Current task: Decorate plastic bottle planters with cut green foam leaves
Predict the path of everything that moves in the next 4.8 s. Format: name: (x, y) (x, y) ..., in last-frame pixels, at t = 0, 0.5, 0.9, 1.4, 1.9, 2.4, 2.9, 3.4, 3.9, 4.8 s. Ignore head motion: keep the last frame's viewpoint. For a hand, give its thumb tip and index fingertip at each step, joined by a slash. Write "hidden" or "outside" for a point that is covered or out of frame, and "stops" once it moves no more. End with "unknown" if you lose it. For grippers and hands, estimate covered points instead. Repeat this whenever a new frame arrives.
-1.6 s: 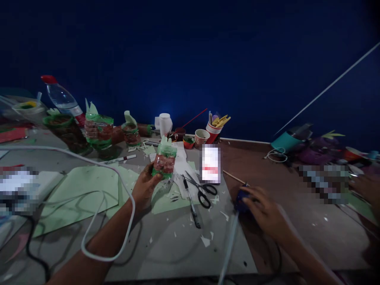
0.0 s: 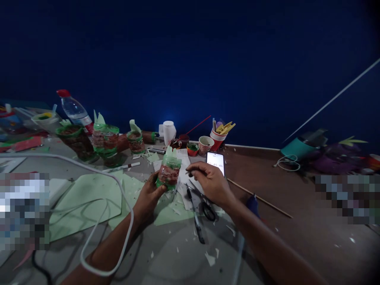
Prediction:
small green and brown bottle planter: (169, 171) (172, 173) (172, 174) (171, 174) (172, 175) (171, 174) (170, 174) (170, 173) (158, 165) (160, 166)
small green foam leaf: (186, 172) (185, 165) (183, 167) (181, 170) (180, 171) (179, 170) (177, 168) (176, 168) hidden hidden
left hand: (167, 184)/(166, 172) (170, 187)/(166, 172) (171, 189)/(164, 172) (171, 190)/(164, 173) (172, 191)/(164, 172) (170, 188)/(163, 172) (171, 188)/(163, 172) (169, 187)/(164, 172) (159, 174)/(156, 166) (162, 175)/(159, 169)
right hand: (193, 171)/(186, 170) (189, 168)/(185, 162) (187, 169)/(185, 168) (183, 170)/(186, 173) (182, 170)/(186, 174) (183, 169)/(187, 175) (185, 175)/(176, 169) (186, 174)/(176, 169) (185, 186)/(179, 188) (183, 192)/(179, 192)

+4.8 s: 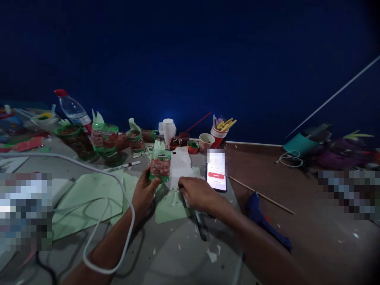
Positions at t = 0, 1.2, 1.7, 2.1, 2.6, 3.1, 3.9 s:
small green and brown bottle planter: (160, 165) (170, 172) stops
blue hot glue gun: (258, 216) (260, 220) (257, 211) (253, 199) (246, 175) (211, 171) (208, 174)
left hand: (162, 174)/(159, 167) (163, 180)/(168, 170) (167, 187)/(170, 170) (171, 190)/(174, 173) stops
right hand: (184, 190)/(180, 190) (266, 234)/(261, 216) unknown

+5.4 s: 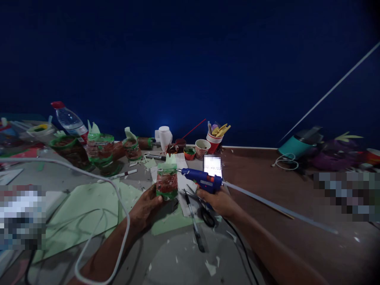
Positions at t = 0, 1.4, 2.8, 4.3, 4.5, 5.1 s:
blue hot glue gun: (205, 180) (255, 220) stops
small green foam leaf: hidden hidden (185, 176) (181, 166) stops
right hand: (197, 191)/(198, 193) (266, 227)/(258, 212) (189, 177)/(185, 176) (182, 173)/(183, 165) stops

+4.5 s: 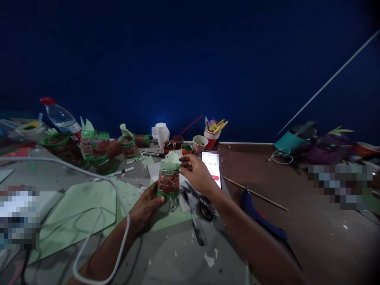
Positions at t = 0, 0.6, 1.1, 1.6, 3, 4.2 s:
small green and brown bottle planter: (169, 180) (169, 180) (169, 180) (168, 179) (164, 176) (146, 169)
left hand: (166, 196)/(170, 178) (167, 197)/(171, 180) (166, 196)/(170, 179) (168, 194)/(169, 178) (167, 193)/(158, 175) (151, 182)/(147, 169)

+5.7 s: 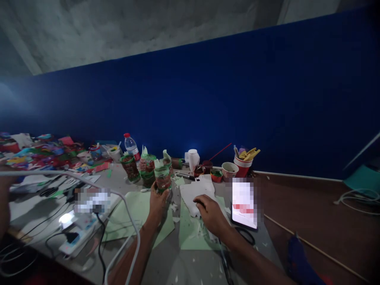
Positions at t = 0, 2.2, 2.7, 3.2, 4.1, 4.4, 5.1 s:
small green and brown bottle planter: (162, 177) (165, 201) stops
right hand: (199, 204)/(193, 203) (194, 208)/(192, 207) (194, 208)/(192, 208) (195, 210)/(193, 209) (201, 202)/(198, 201) (206, 200)/(200, 198) (199, 204)/(197, 205)

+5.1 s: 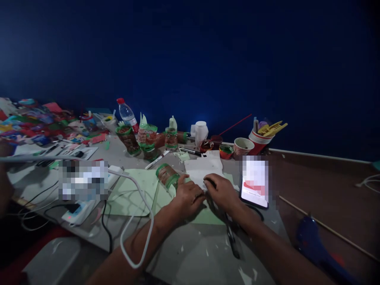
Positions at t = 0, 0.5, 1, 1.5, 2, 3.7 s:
left hand: (205, 195)/(202, 199) (214, 217)/(223, 212) (216, 217)/(224, 212) (195, 185)/(197, 175) (206, 195)/(212, 177) (216, 226)/(222, 235)
right hand: (206, 181)/(203, 182) (203, 182)/(199, 183) (217, 184)/(201, 177) (208, 178)/(205, 178) (208, 174)/(203, 168) (170, 195)/(164, 170)

